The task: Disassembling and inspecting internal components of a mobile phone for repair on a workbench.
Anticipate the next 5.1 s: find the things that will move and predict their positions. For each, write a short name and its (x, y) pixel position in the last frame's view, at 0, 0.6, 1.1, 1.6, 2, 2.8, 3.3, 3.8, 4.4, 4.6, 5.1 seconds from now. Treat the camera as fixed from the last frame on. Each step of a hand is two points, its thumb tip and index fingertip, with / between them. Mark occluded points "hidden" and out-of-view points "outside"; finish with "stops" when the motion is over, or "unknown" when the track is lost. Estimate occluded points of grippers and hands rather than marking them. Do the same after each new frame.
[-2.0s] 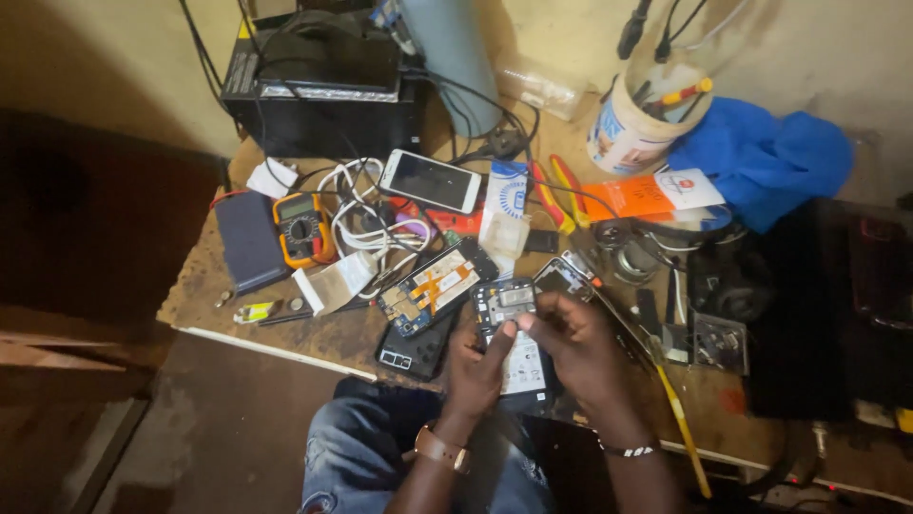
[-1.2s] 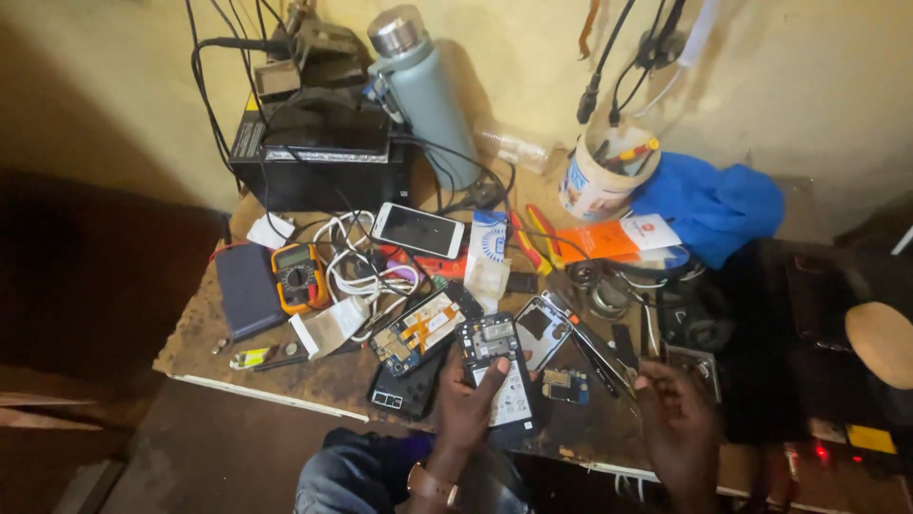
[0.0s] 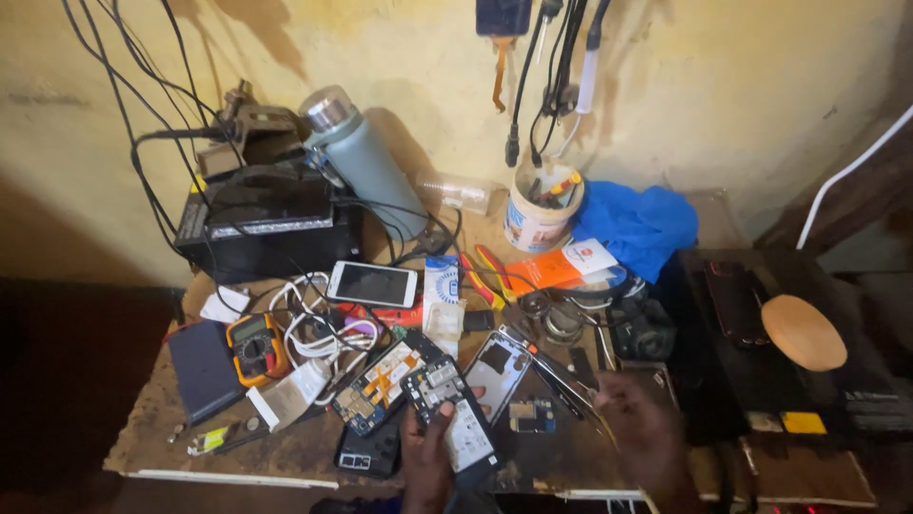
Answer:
thin metal pry tool: hidden hidden hidden hidden hidden (518, 438) (506, 432) stops
long yellow stick tool: (630, 469) (630, 469) (630, 469) (642, 488) (582, 445) stops
left hand: (450, 405)/(448, 385) (449, 405)/(443, 384) (446, 404)/(440, 380) (448, 402)/(446, 385) (434, 405)/(438, 376) (413, 405)/(456, 377) (407, 397)/(459, 377) stops
right hand: (602, 396)/(591, 383) (529, 194)/(536, 211) (579, 263)/(582, 271) (562, 392)/(576, 397) (588, 368)/(581, 364) (557, 455)/(534, 434) (541, 460)/(526, 443) (530, 416)/(514, 417) (535, 420)/(497, 417) (519, 416)/(510, 419) (530, 449)/(509, 433)

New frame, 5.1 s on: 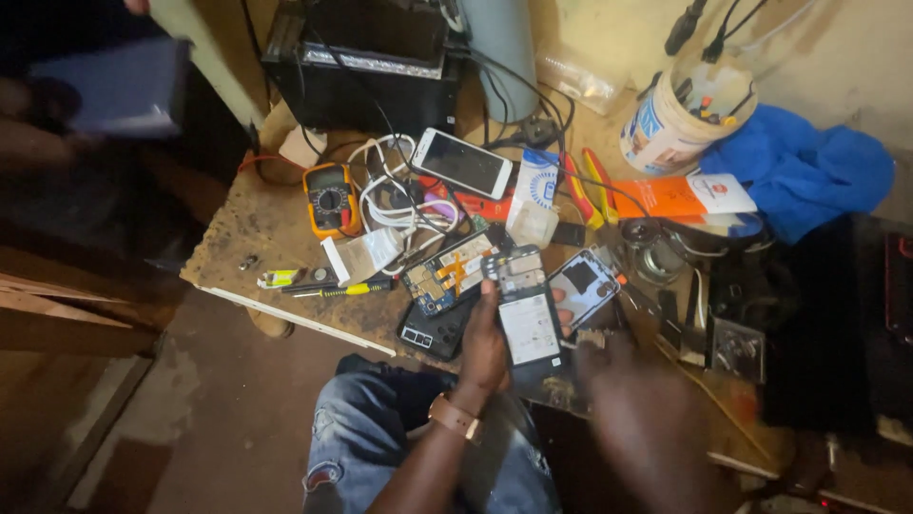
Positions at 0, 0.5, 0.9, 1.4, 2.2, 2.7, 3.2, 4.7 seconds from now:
opened black phone with white-labelled battery: (525, 311) (527, 312) (531, 293) (525, 293) (521, 292) (522, 290) (537, 301) (558, 292)
thin metal pry tool: (585, 343) (584, 344) (581, 334) (581, 334) (569, 331) (567, 329) (581, 337) hidden
left hand: (484, 284)/(549, 287) (488, 279)/(548, 293) (541, 304)/(538, 286) (544, 297)/(539, 292) (544, 304)/(540, 288) (546, 305)/(544, 288) (558, 314)/(554, 311) (575, 332)/(541, 275)
right hand: (603, 373)/(584, 351) (607, 344)/(589, 339) (620, 361)/(588, 321) (605, 329)/(581, 330) (602, 378)/(585, 325) (598, 359)/(578, 328) (594, 331)/(576, 340) (614, 358)/(601, 317)

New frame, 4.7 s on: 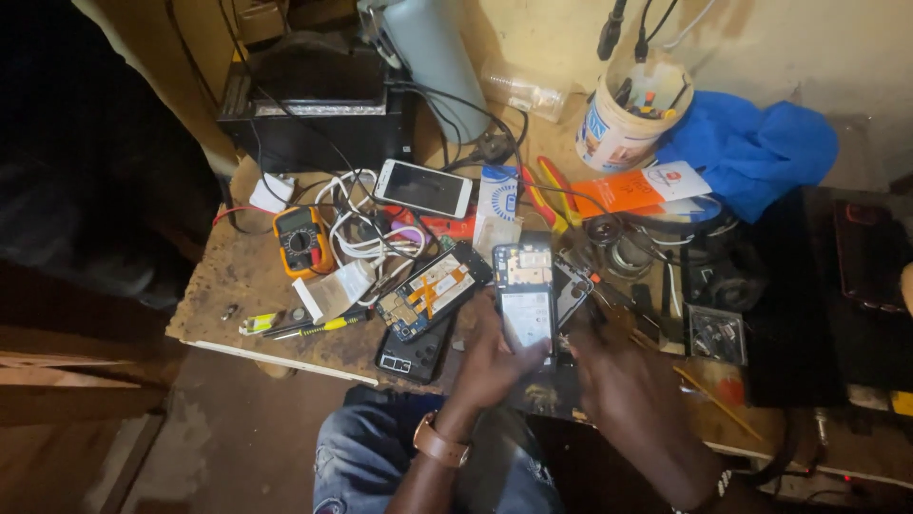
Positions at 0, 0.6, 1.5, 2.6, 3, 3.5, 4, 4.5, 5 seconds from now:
thin metal pry tool: hidden hidden (561, 338) (561, 331) (562, 327) (562, 326) (562, 322) (565, 319) (568, 316)
left hand: (546, 342)/(509, 290) (558, 339)/(520, 291) (555, 345)/(530, 281) (558, 335)/(534, 294) (556, 347)/(522, 289) (552, 349)/(510, 284) (542, 335)/(531, 289) (562, 343)/(534, 294) (577, 345)/(530, 278)
right hand: (589, 363)/(571, 324) (586, 368)/(575, 329) (570, 341)/(561, 342) (572, 344)/(564, 330) (575, 327)/(564, 335) (573, 325)/(563, 337) (600, 364)/(571, 334) (586, 343)/(577, 319) (583, 321)/(584, 331)

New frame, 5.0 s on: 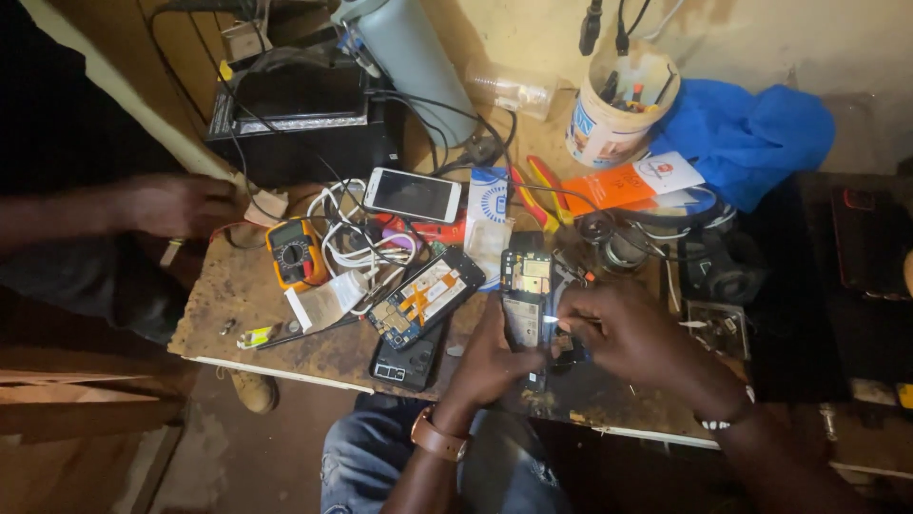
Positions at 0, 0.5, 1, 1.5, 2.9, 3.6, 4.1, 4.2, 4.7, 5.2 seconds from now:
left hand: (564, 349)/(517, 282) (553, 356)/(526, 301) (556, 351)/(525, 298) (540, 309)/(520, 319) (543, 317)/(511, 286) (538, 307)/(522, 291) (534, 306)/(505, 299) (532, 308)/(493, 288) (530, 305)/(507, 298) (532, 306)/(501, 292)
right hand: (570, 324)/(572, 334) (567, 318)/(559, 333) (567, 317)/(559, 329) (581, 338)/(561, 339) (572, 329)/(590, 345) (598, 363)/(566, 328) (590, 348)/(583, 349) (591, 352)/(582, 354) (581, 351)/(570, 352) (581, 353)/(568, 345)

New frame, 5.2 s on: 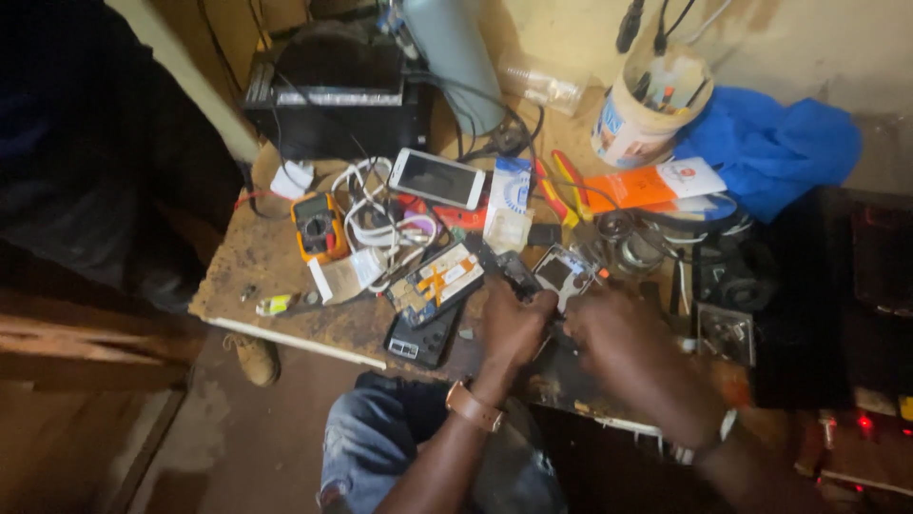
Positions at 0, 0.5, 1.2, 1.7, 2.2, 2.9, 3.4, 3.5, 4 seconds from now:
left hand: (550, 295)/(519, 280) (547, 290)/(517, 290) (537, 301)/(522, 291) (528, 299)/(502, 284) (542, 309)/(506, 284) (543, 305)/(482, 287) (540, 310)/(496, 292) (538, 309)/(508, 291) (528, 302)/(505, 279)
right hand: (593, 345)/(580, 337) (591, 351)/(579, 347) (586, 341)/(584, 352) (602, 359)/(567, 338) (589, 341)/(560, 329) (584, 331)/(565, 323) (572, 350)/(566, 326) (572, 352)/(567, 328) (577, 341)/(573, 308)

